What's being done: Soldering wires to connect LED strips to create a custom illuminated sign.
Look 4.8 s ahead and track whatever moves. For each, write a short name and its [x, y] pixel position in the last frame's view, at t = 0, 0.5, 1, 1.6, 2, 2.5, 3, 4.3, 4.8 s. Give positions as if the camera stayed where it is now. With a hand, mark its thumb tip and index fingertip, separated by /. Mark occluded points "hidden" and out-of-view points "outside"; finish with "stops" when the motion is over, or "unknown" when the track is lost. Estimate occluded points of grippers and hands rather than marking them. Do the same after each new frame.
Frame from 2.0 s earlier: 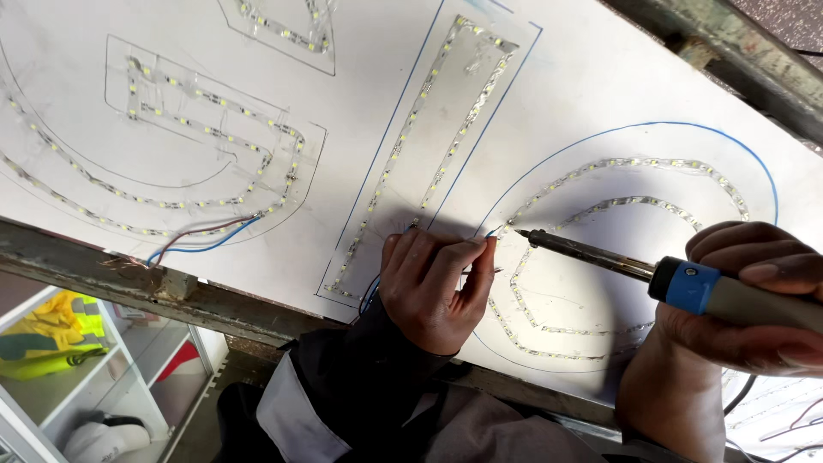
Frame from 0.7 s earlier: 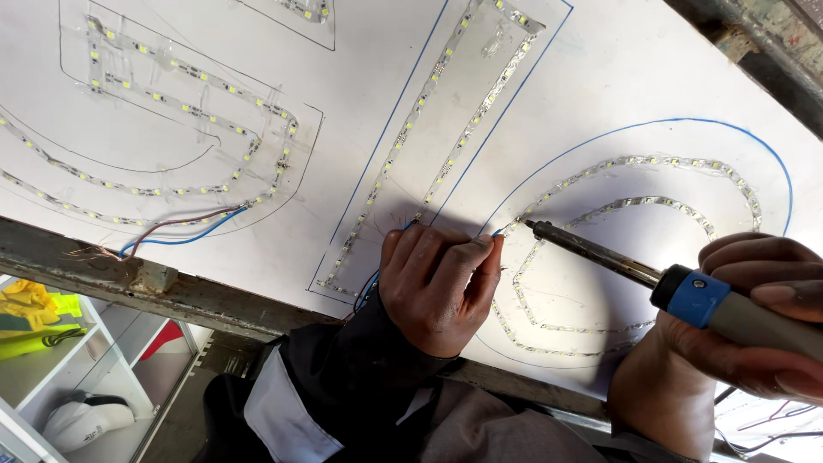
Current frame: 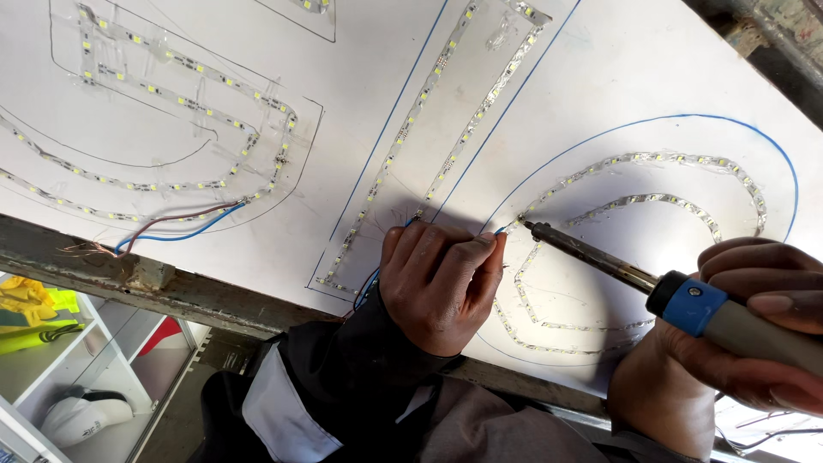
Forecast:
blue and grey soldering iron: [692, 305] [694, 308] [696, 312] [697, 308] [708, 308] outside outside hidden hidden
short blue wire with stripped ends: [499, 231] [499, 234] [501, 233] [501, 231] [501, 231] [556, 328] [597, 405] [242, 451] outside
left hand: [498, 233]/[487, 246] [500, 234]/[488, 249] [500, 234]/[488, 249] [500, 236]/[488, 248] [501, 236]/[489, 248] [503, 242]/[500, 251] [495, 243]/[501, 251] [257, 320]/[247, 313] [282, 303]/[276, 298]
right hand: [788, 408]/[753, 294] [801, 416]/[755, 301] [803, 425]/[757, 305] [805, 415]/[753, 300] [811, 413]/[761, 310] outside outside unknown

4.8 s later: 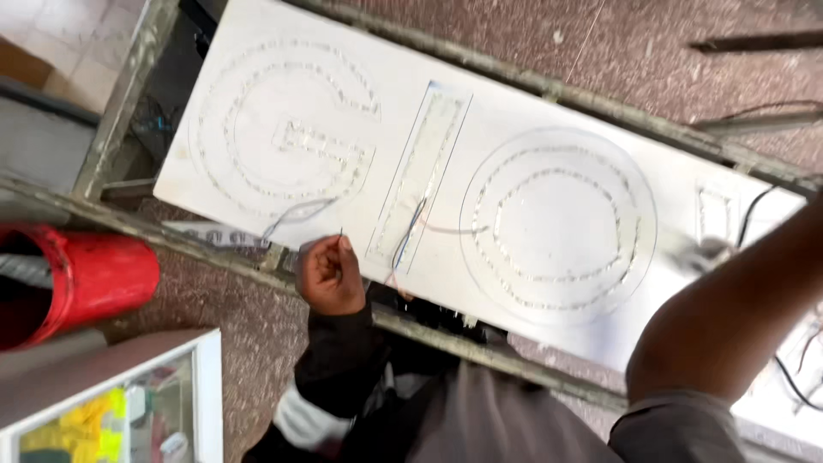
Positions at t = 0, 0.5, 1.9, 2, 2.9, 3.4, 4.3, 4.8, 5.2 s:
blue and grey soldering iron: hidden hidden outside outside [799, 270] [743, 235] [782, 245] [729, 222] [712, 202]
solder spool with orange label: [705, 255] [705, 255] [705, 255] [705, 255] [565, 278] [460, 248] [456, 264] stops
short blue wire with stripped ends: [341, 235] hidden hidden [527, 243] stops
left hand: [344, 240]/[340, 240] [384, 231]/[383, 230] [599, 252]/[607, 241] [651, 270]/[665, 261] [561, 285]/[596, 271] [455, 260]/[474, 253] [495, 227]/[508, 233] [459, 190]/[474, 174] [463, 186]/[477, 175]

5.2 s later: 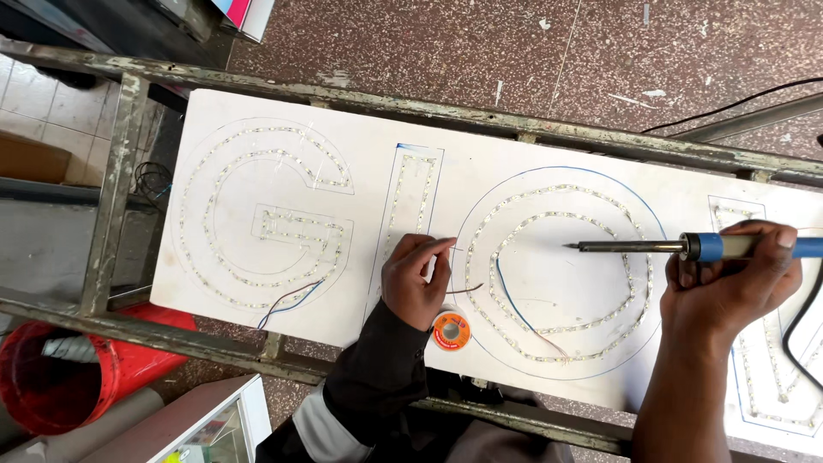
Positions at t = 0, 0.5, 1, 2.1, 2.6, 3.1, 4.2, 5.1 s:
blue and grey soldering iron: [714, 247] [620, 144] [590, 149] [569, 156] [558, 159] stops
left hand: [442, 251]/[454, 239] [447, 242]/[450, 243] [452, 244]/[460, 239] [457, 249]/[460, 244] [458, 248]/[461, 243] [456, 248]/[459, 244] [426, 246]/[456, 244] [429, 245]/[457, 244]
right hand: [790, 230]/[734, 242] [639, 118]/[610, 141] [607, 115]/[581, 142] [585, 130]/[553, 152] [571, 134]/[544, 156] stops

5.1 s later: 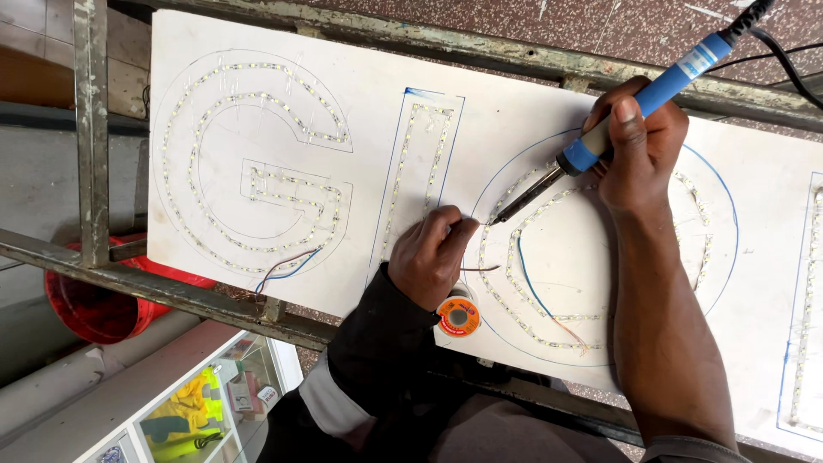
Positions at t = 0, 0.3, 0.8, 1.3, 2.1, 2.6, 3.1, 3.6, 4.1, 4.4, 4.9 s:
left hand: [434, 227]/[467, 229] [434, 227]/[467, 228] [431, 231]/[467, 229] [430, 231]/[466, 230] [436, 226]/[466, 231] [433, 228]/[466, 230] [439, 224]/[465, 232] [441, 223]/[466, 232] [442, 224]/[467, 232] [446, 222]/[469, 228] [462, 222]/[468, 229]

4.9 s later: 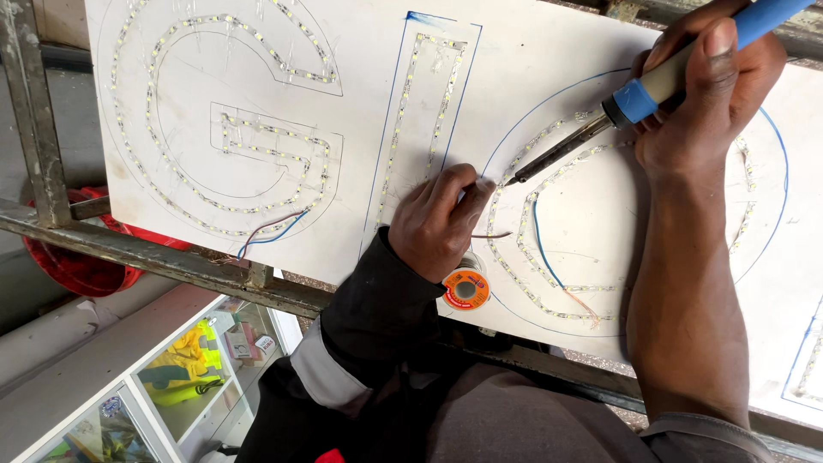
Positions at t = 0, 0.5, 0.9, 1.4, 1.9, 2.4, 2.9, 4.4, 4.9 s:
blue and grey soldering iron: [656, 86] [645, 93] [645, 93] [644, 93] [643, 96] [652, 98] [663, 101] [655, 108] [703, 75]
short piece of silver solder wire: [500, 185] [501, 185] [501, 186] [503, 183] [502, 185] [499, 186] hidden [481, 177] [448, 188]
left hand: [473, 183]/[480, 192] [454, 185]/[482, 187] [463, 183]/[483, 188] [462, 185]/[485, 190] [468, 183]/[485, 190] [465, 186]/[484, 185] [464, 187]/[458, 176] [461, 182]/[470, 180] [438, 198]/[441, 195]
right hand: [718, 27]/[652, 69] [702, 36]/[649, 72] [701, 39]/[647, 77] [702, 35]/[655, 74] [707, 36]/[667, 71] [723, 39]/[688, 73] [741, 38]/[701, 59] [735, 48]/[695, 69] [784, 14]/[708, 50]

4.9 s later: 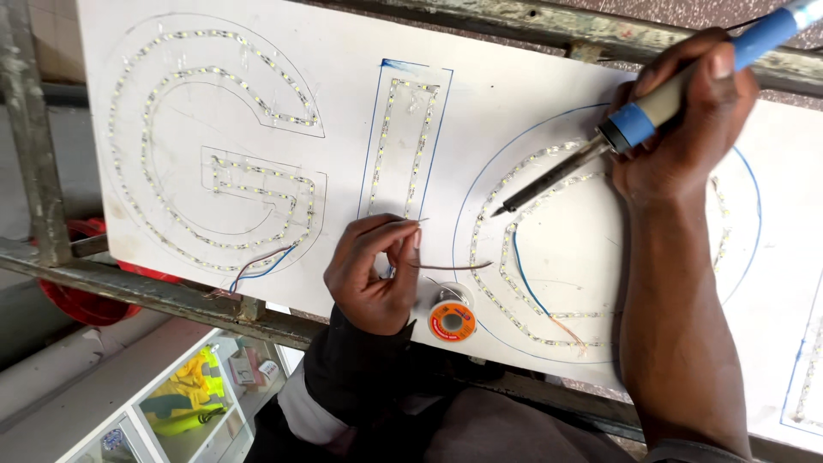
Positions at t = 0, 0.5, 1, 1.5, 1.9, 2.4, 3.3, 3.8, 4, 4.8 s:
blue and grey soldering iron: [656, 108] [679, 108] outside outside outside outside [678, 151] [651, 158] [647, 145] [603, 127]
solder spool with orange label: [451, 316] [451, 316] [478, 331] [595, 343] [683, 290] stops
short blue wire with stripped ends: [531, 292] [531, 292] [531, 292] [531, 292] [531, 292] [531, 292] [444, 255] [484, 290] [525, 288] [511, 317]
left hand: [411, 230]/[413, 227] [476, 347]/[452, 283] [475, 341]/[479, 316] [574, 328]/[619, 324] [631, 280]/[696, 248] [509, 280]/[483, 283] [442, 263]/[434, 269] [479, 288]/[475, 301] [529, 288]/[513, 303] [469, 278]/[462, 278]
right hand: [721, 53]/[661, 83] [755, 60]/[670, 93] outside outside unknown

